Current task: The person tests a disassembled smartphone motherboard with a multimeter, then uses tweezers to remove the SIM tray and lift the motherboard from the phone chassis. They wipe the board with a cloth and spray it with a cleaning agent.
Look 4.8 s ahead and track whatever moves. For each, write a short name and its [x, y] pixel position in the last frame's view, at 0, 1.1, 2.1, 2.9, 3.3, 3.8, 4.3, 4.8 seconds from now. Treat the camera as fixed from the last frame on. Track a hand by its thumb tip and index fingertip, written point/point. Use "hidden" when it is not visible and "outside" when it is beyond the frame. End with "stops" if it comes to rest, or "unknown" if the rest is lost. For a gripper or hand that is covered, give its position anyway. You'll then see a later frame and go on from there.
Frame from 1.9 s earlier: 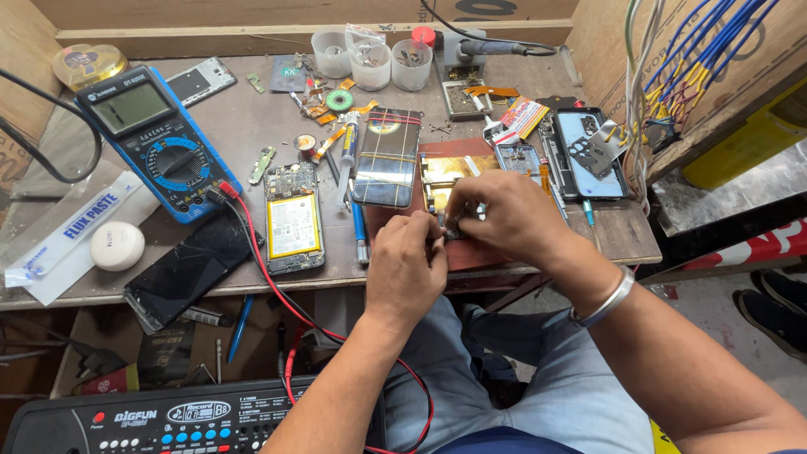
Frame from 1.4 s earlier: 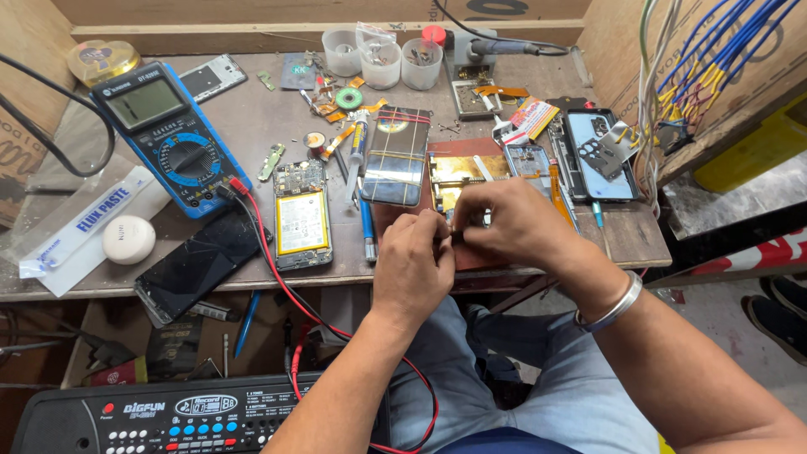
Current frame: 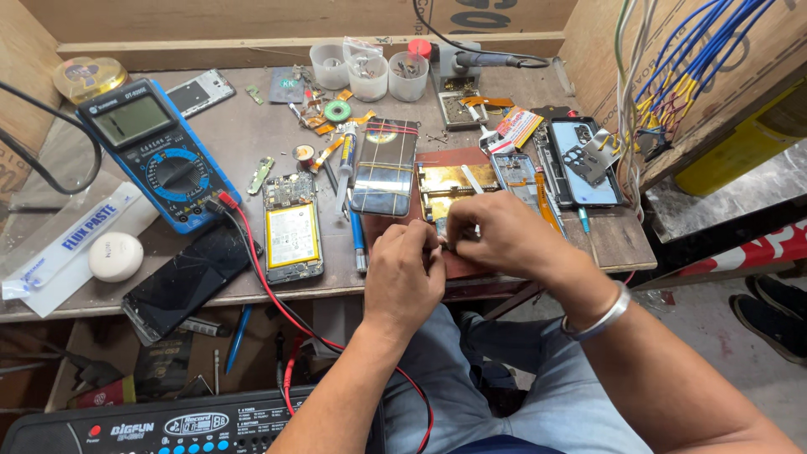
small off-white cloth: [475, 232] [494, 299] [317, 249] [338, 254] [337, 250] [335, 246] stops
blue-handled precision tool: [357, 235] [357, 235] [357, 235] [357, 235] [357, 235] [353, 231] [323, 257] [432, 283]
left hand: [437, 251]/[432, 242] [482, 296]/[475, 286] [308, 250]/[307, 239] [347, 243]/[334, 228] [342, 242]/[324, 222] [341, 242]/[312, 218] [297, 273]/[265, 265] [399, 308]/[384, 272]
right hand: [457, 246]/[453, 237] [499, 295]/[498, 280] [479, 342]/[475, 335] [482, 342]/[480, 333] [483, 347]/[479, 336] [481, 348]/[477, 339] [476, 351]/[473, 342] [525, 331]/[525, 318]

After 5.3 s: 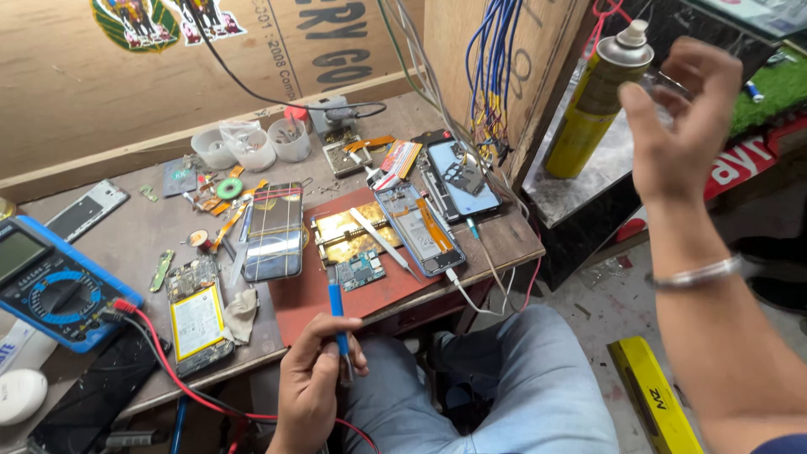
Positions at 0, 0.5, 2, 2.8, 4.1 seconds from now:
blue-handled precision tool: [337, 310] [334, 331] [317, 294] stops
yellow spray can with red straw: [593, 107] [625, 111] [444, 352] stops
left hand: [334, 346]/[354, 326] [337, 378]/[348, 356] [341, 285]/[334, 279] stops
right hand: [626, 95]/[673, 70] [624, 98]/[712, 65] [446, 357]/[433, 295] stops

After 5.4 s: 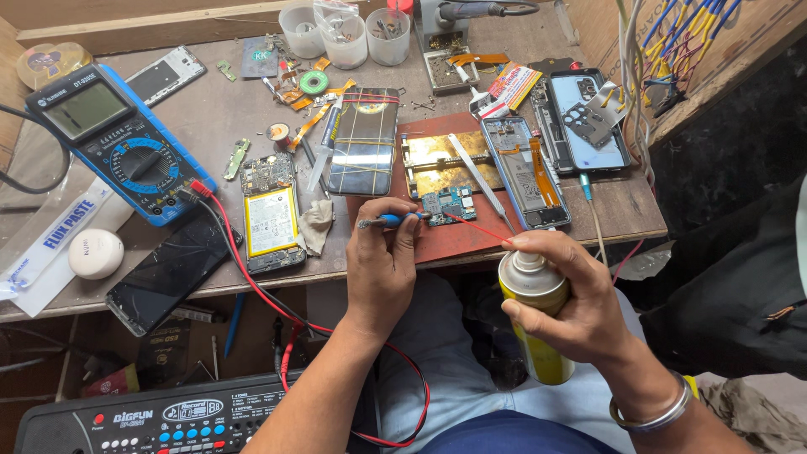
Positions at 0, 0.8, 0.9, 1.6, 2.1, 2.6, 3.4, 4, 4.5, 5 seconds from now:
right hand: [510, 307]/[516, 245] [517, 312]/[526, 249] [519, 311]/[527, 249] [525, 307]/[537, 244] [514, 298]/[526, 235] [512, 303]/[520, 241] [525, 310]/[539, 247] [517, 316]/[528, 253] [519, 313]/[529, 251] [502, 313]/[511, 253]

